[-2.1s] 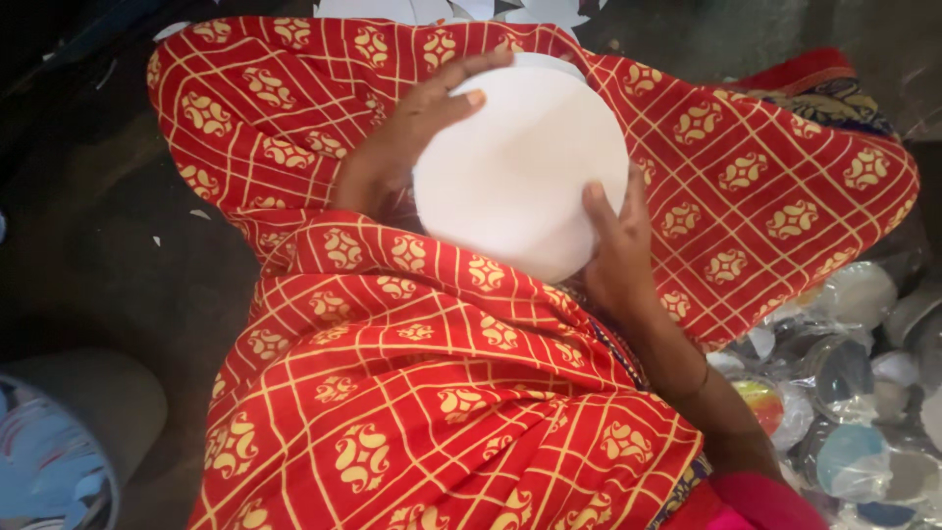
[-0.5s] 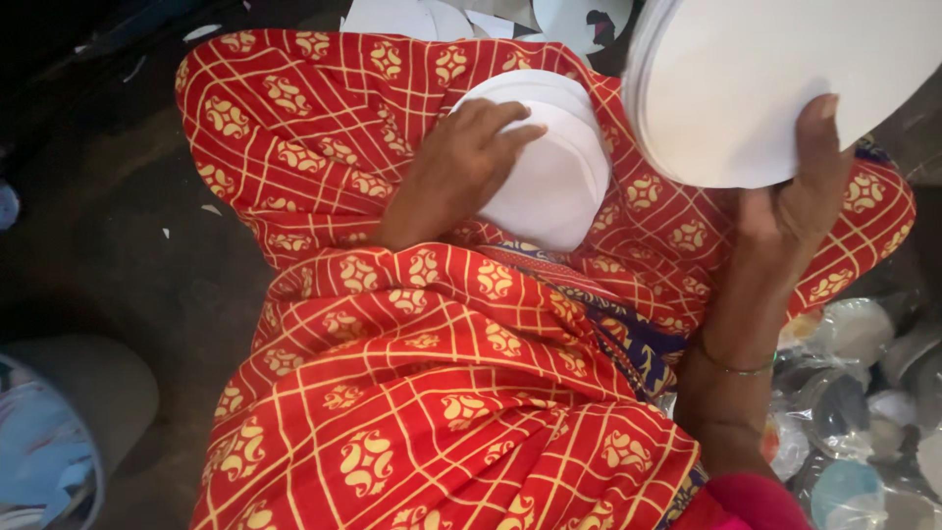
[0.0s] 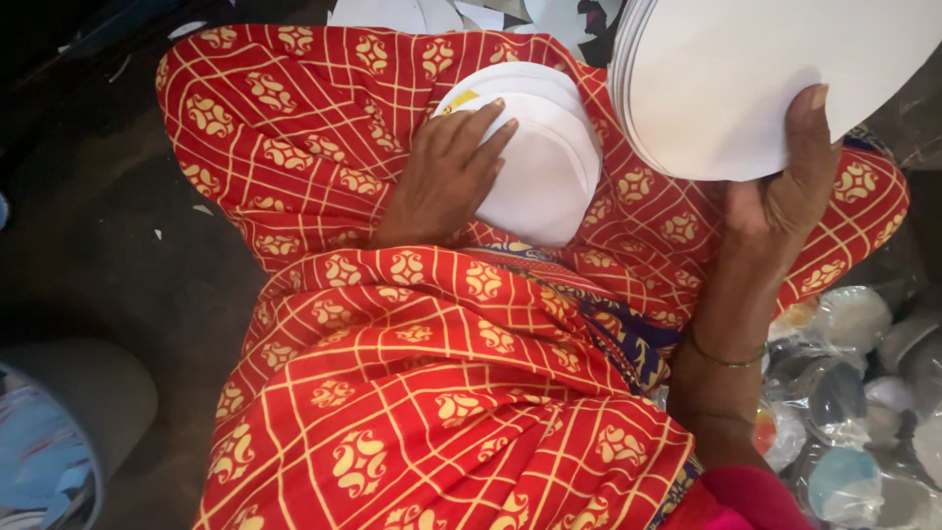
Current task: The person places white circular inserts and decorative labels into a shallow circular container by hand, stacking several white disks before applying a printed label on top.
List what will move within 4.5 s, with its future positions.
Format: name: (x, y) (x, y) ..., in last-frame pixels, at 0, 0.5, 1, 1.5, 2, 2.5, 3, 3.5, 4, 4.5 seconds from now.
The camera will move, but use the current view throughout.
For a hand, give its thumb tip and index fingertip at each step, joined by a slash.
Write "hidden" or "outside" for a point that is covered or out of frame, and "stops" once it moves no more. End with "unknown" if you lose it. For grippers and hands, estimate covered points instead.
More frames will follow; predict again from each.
stack of white paper disks: (765, 66) (768, 69) (764, 63) (780, 36) (754, 48) (699, 64) (578, 108) (579, 111) (662, 70) (789, 52)
white paper disk: (527, 165) (527, 165) (506, 172) (483, 76) (495, 93) (514, 90) hidden hidden hidden hidden
left hand: (501, 168)/(509, 124) (491, 187)/(510, 153) (490, 217)/(496, 177) (391, 87)/(373, 43) (406, 84)/(383, 29) (443, 98)/(435, 58) (498, 123)/(453, 30) (503, 125)/(460, 41) (493, 83)/outside (507, 155)/(520, 114)
right hand: (815, 96)/(819, 60) (813, 98)/(817, 57) (803, 94)/(811, 56) (803, 85)/(819, 41) (764, 95)/(788, 49) (692, 108)/(731, 69) (657, 121)/(652, 90) (747, 105)/(671, 72) (696, 117)/(742, 54) (817, 104)/(836, 62)

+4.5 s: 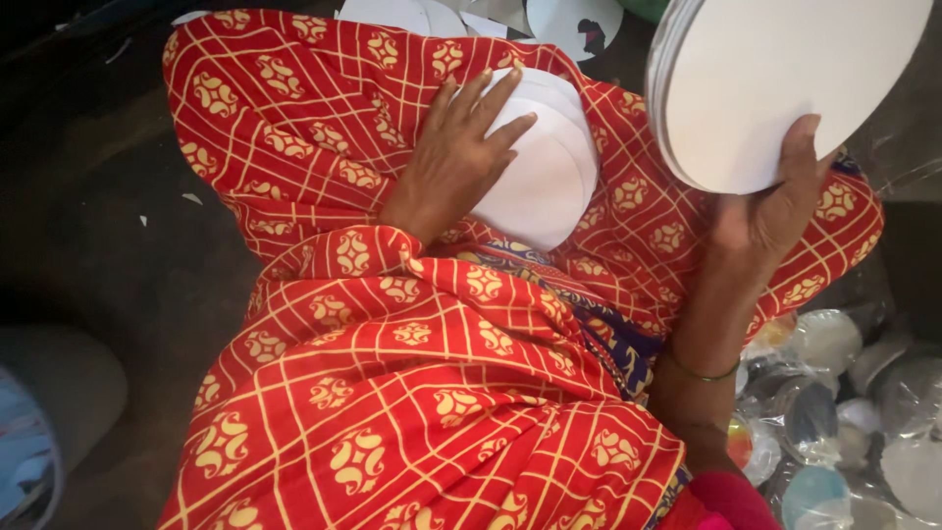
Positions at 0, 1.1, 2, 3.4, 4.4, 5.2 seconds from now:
stack of white paper disks: (787, 77) (769, 74) (706, 74) (567, 32) outside (655, 47)
glossy white paper disk: hidden hidden hidden hidden (489, 154) (463, 115)
left hand: (513, 157)/(529, 117) (521, 175)/(528, 134) (536, 169)/(545, 137) (490, 129)/(482, 109) (476, 126)/(472, 107) (403, 66)/(392, 47)
right hand: (811, 127)/(828, 89) (796, 122)/(824, 82) (749, 118)/(793, 72) (616, 73)/(655, 11) (786, 5)/outside (692, 90)/(716, 54)

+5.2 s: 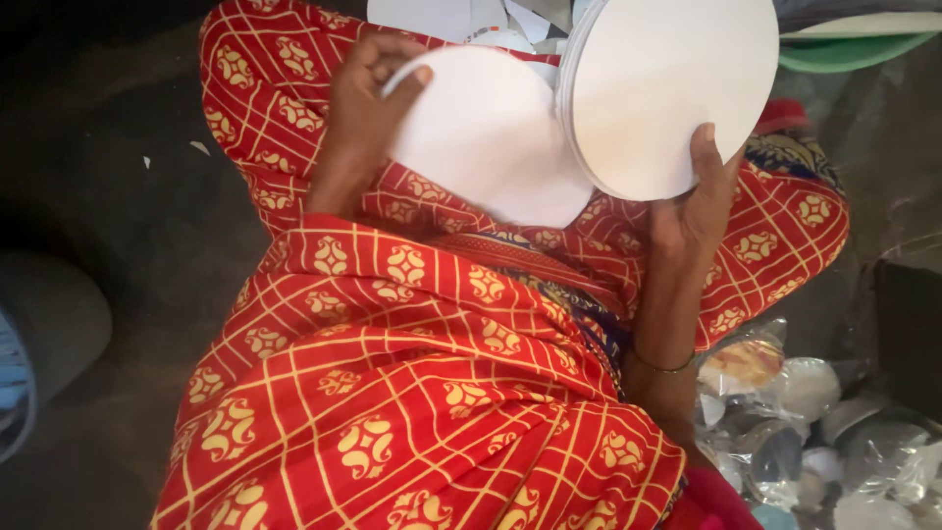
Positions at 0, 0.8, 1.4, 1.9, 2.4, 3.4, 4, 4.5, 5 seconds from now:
stack of white paper disks: (670, 85) (593, 86) (633, 77) (630, 79) (631, 79) (621, 82) (631, 81) (626, 80) (622, 81)
glossy white paper disk: (478, 130) (389, 103) (486, 163) (482, 168) (251, 116) (393, 116) (448, 128) (459, 132) (469, 143)
white paper disk: hidden hidden hidden hidden (485, 163) (453, 137) (541, 141) (503, 238) hidden
left hand: (425, 77)/(416, 57) (379, 41)/(405, 25) (428, 86)/(434, 61) (428, 94)/(432, 63) (264, 11)/outside (381, 75)/(398, 56) (378, 72)/(390, 49) (392, 70)/(397, 57) (416, 82)/(412, 65)
right hand: (700, 132)/(726, 98) (632, 129)/(668, 82) (655, 127)/(702, 89) (651, 127)/(697, 88) (648, 127)/(701, 88) (648, 124)/(698, 89) (653, 124)/(703, 87) (648, 128)/(698, 89) (645, 128)/(695, 89)

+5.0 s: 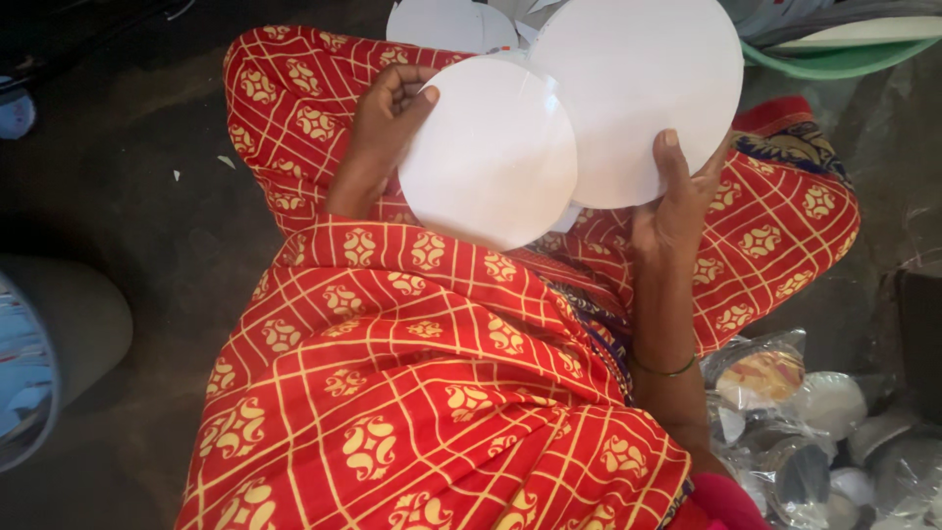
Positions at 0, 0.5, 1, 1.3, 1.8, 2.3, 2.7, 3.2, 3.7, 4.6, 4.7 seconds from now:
stack of white paper disks: (639, 94) (643, 99) (643, 99) (637, 96) (638, 97) (632, 98) (627, 103) (630, 99) (615, 103) stops
glossy white paper disk: (487, 152) (486, 140) (480, 133) (462, 117) (454, 110) (433, 77) (276, 50) (342, 24) (392, 27) (375, 32) (376, 30)
white paper disk: hidden hidden hidden hidden (508, 218) (485, 196) (467, 143) stops
left hand: (438, 92)/(434, 77) (443, 95)/(438, 76) (424, 85)/(424, 65) (399, 68)/(391, 53) (357, 59)/(370, 58) (326, 58)/(347, 44) (311, 75)/(349, 64) (278, 49)/(266, 34) (318, 44)/(296, 3) (289, 52)/(266, 4) (295, 61)/(270, 13)
right hand: (661, 139)/(711, 103) (663, 140)/(709, 103) (662, 140)/(708, 100) (659, 139)/(707, 102) (660, 138)/(708, 101) (658, 137)/(705, 101) (655, 140)/(705, 104) (653, 140)/(703, 103) (642, 143)/(689, 100) stops

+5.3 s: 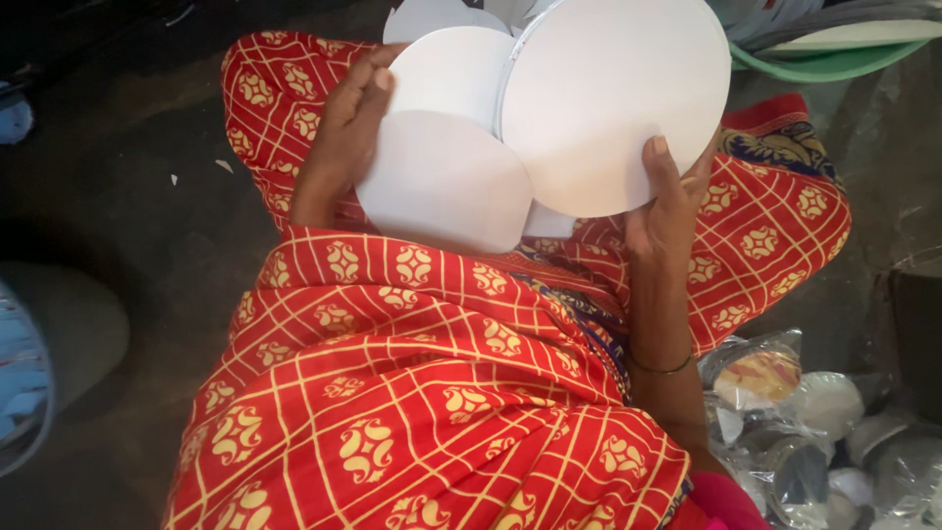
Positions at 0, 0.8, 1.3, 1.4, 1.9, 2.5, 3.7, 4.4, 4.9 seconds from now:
stack of white paper disks: (615, 103) (615, 101) (628, 108) (605, 118) (551, 122) (550, 132) (692, 106) (681, 104) (681, 103)
glossy white paper disk: (449, 77) (371, 81) (494, 99) (516, 110) hidden hidden hidden hidden hidden
white paper disk: (445, 183) (445, 183) (445, 183) (445, 183) (445, 183) (445, 183) (445, 183) (445, 183) (518, 182)
left hand: (386, 76)/(406, 52) (260, 21)/(273, 14) (408, 50)/(410, 48) (437, 62)/(432, 53) (456, 75)/(446, 37) (480, 101)/(467, 53) (441, 85)/(448, 60) (493, 171)/(513, 130) (505, 202)/(495, 174)
right hand: (650, 142)/(699, 98) (652, 143)/(697, 103) (636, 146)/(677, 102) (625, 149)/(663, 100) (642, 142)/(650, 95) (659, 142)/(654, 92) (727, 141)/(757, 101) stops

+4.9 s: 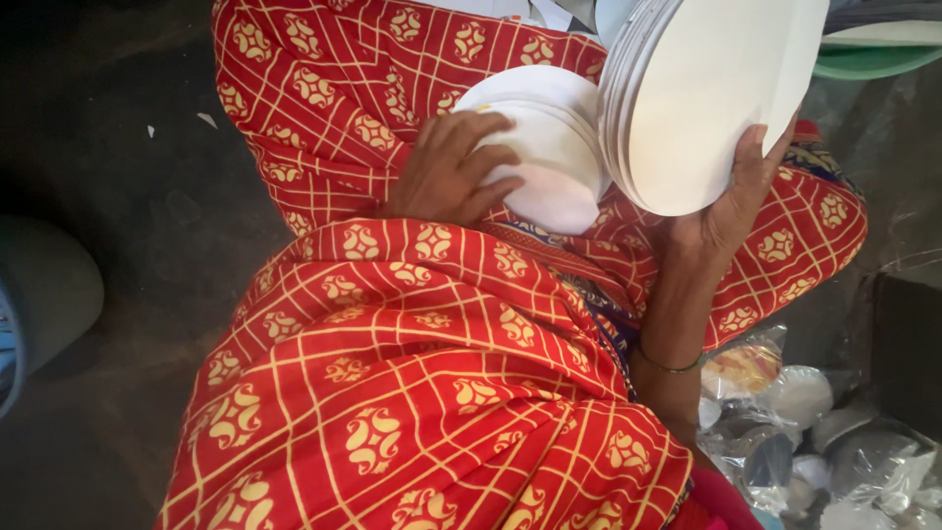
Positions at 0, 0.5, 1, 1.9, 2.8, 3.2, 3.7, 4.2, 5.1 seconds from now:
stack of white paper disks: (712, 91) (710, 88) (653, 109) (549, 121) (538, 104) (522, 107) (514, 106) (501, 95) (357, 38)
white paper disk: (537, 165) (483, 103) (528, 104) hidden hidden hidden hidden hidden hidden
left hand: (524, 185)/(515, 155) (364, 25)/(357, 10) (445, 59)/(408, 12) (470, 78)/(471, 24) (460, 141)/(462, 68) (464, 131)/(462, 76) (460, 121)/(460, 79) (407, 90)/(416, 56) (310, 65)/(300, 18)
right hand: (755, 131)/(788, 93) (749, 129)/(786, 93) (651, 144)/(726, 84) (612, 149)/(660, 79) (614, 116)/(661, 30) (633, 91)/(648, 5) (643, 57)/outside (687, 17)/outside (579, 115)/(581, 85)

